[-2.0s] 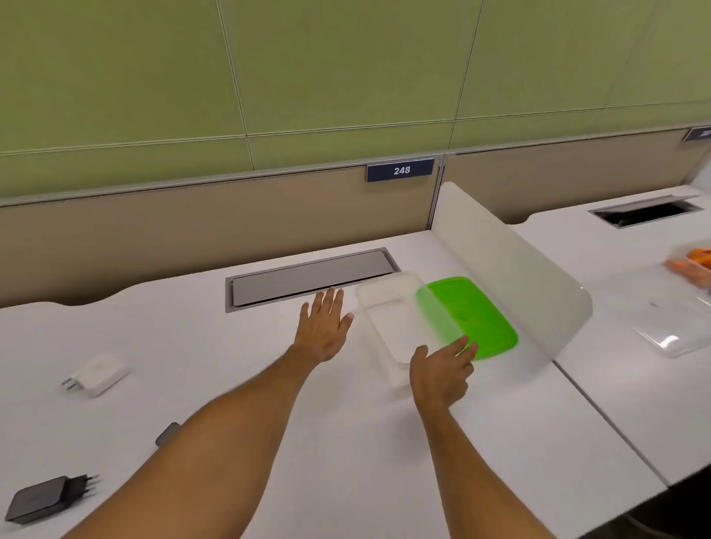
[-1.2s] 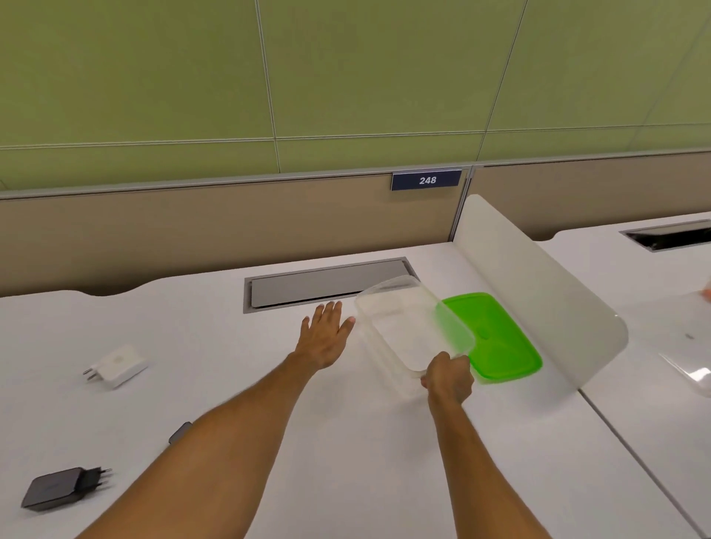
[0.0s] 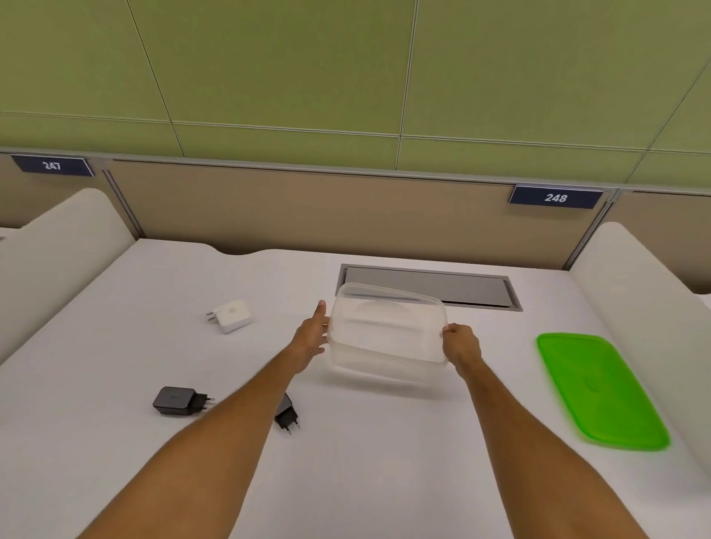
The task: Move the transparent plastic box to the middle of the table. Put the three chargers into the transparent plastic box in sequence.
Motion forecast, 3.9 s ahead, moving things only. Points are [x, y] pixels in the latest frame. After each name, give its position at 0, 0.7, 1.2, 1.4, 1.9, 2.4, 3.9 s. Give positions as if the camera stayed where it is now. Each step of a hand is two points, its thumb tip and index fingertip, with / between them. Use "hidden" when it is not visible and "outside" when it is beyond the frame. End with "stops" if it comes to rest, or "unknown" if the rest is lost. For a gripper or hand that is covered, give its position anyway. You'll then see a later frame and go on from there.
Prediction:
black charger: [286, 412] [286, 412] [286, 412] [286, 412] [286, 412] [263, 393] [391, 344]
left hand: [320, 303]/[334, 321] [321, 317]/[335, 336] [288, 332]/[296, 343] [270, 347]/[279, 358] [259, 403]/[252, 384] [262, 416]/[251, 389] [264, 418]/[253, 390]
right hand: [448, 334]/[441, 334] [446, 333]/[437, 337] [375, 329]/[371, 309] [338, 355]/[330, 337] [279, 410]/[295, 381] [269, 415]/[288, 392] [413, 347]/[411, 338]

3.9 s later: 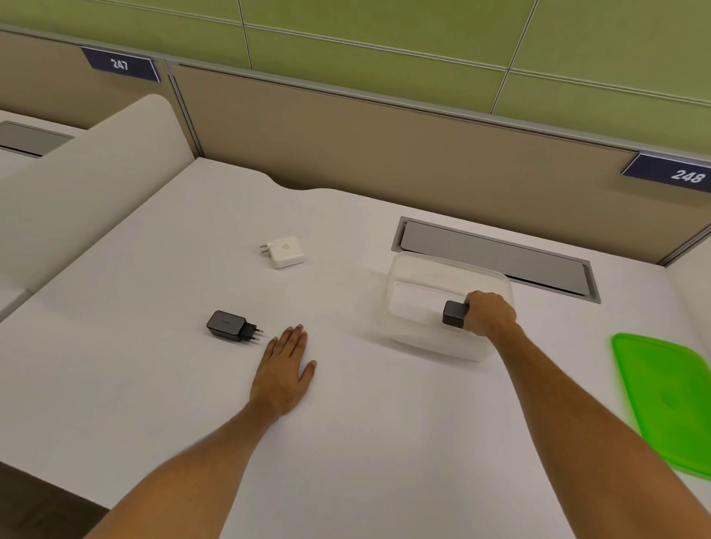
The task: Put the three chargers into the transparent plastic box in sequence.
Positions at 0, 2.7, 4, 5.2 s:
black charger: [231, 327] [249, 292] [457, 298] [458, 303]
right hand: [473, 320]/[471, 310] [255, 307]/[264, 295] [471, 306]/[467, 298] [345, 256]/[342, 249]

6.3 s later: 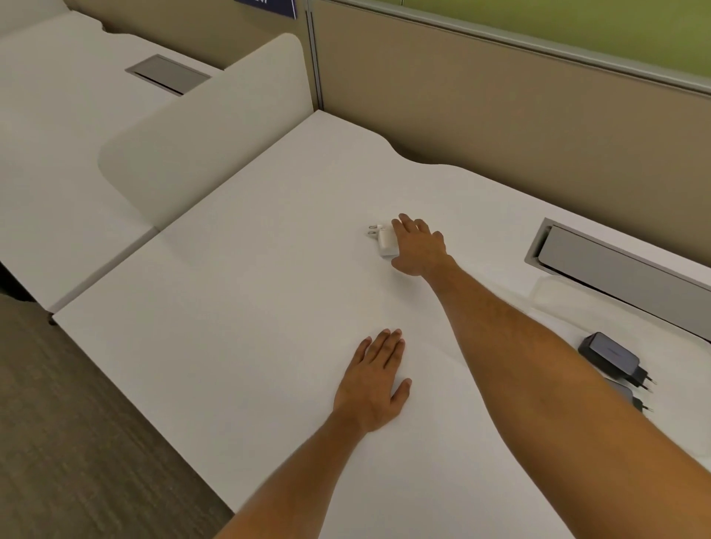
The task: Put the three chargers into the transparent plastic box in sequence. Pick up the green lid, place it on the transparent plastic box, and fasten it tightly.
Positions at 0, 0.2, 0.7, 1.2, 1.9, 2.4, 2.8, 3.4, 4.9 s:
white charger: [388, 240] [388, 240] [389, 245] [410, 256] [578, 294] [547, 337] [542, 342] [556, 353] [556, 353]
left hand: [408, 376]/[398, 336] [406, 377]/[398, 336] [407, 376]/[399, 336] [407, 376]/[399, 336] [406, 378]/[399, 339] [407, 381]/[399, 339] [408, 381]/[400, 339] [408, 383]/[398, 341] [475, 346]/[468, 306]
right hand: [398, 260]/[398, 222] [398, 260]/[396, 222] [398, 264]/[405, 234] [412, 276]/[423, 244] [558, 315]/[598, 305] [534, 358]/[566, 338] [536, 352]/[565, 337] outside outside

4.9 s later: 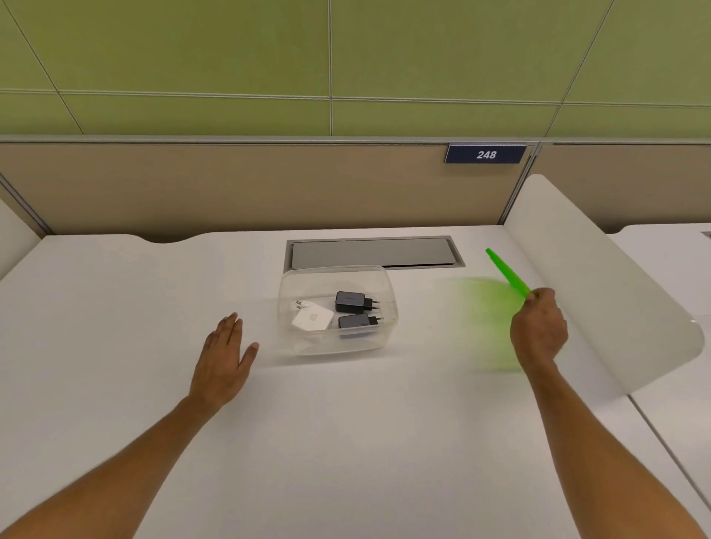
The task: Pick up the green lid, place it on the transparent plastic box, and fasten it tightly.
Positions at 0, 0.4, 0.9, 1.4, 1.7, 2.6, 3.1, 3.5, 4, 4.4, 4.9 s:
green plastic lid: [513, 278] [470, 273] [403, 250] [344, 286] [338, 284] [341, 300] [340, 302] stops
left hand: [252, 344]/[237, 321] [269, 330]/[253, 305] [291, 309]/[274, 291] [282, 308]/[270, 287] [280, 308]/[274, 293] [289, 317]/[272, 303] [291, 317]/[275, 302] [288, 317]/[275, 308] [289, 315]/[277, 311] [282, 294]/[280, 298] [286, 266]/[290, 277]
right hand: [539, 298]/[539, 299] [536, 244]/[527, 245] [474, 205]/[459, 213] [394, 234]/[396, 244] [376, 247]/[384, 243] [369, 275]/[385, 263] [371, 279]/[386, 267] [380, 279]/[395, 294] [381, 273]/[391, 286] stops

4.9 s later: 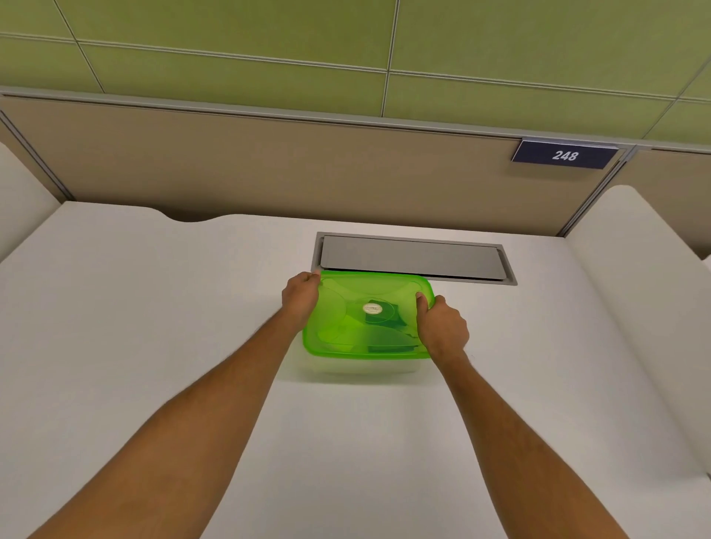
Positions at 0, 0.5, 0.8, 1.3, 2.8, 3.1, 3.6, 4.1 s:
left hand: [317, 270]/[319, 281] [316, 269]/[320, 285] [310, 265]/[307, 279] [309, 269]/[304, 282] [294, 323]/[301, 342] [303, 317]/[308, 358] [297, 326]/[297, 351] [297, 325]/[297, 351]
right hand: [423, 293]/[435, 308] [423, 293]/[436, 307] [422, 294]/[434, 306] [421, 293]/[433, 309] [431, 297]/[441, 313] [437, 303]/[446, 322] [434, 303]/[441, 319] [447, 302]/[442, 322]

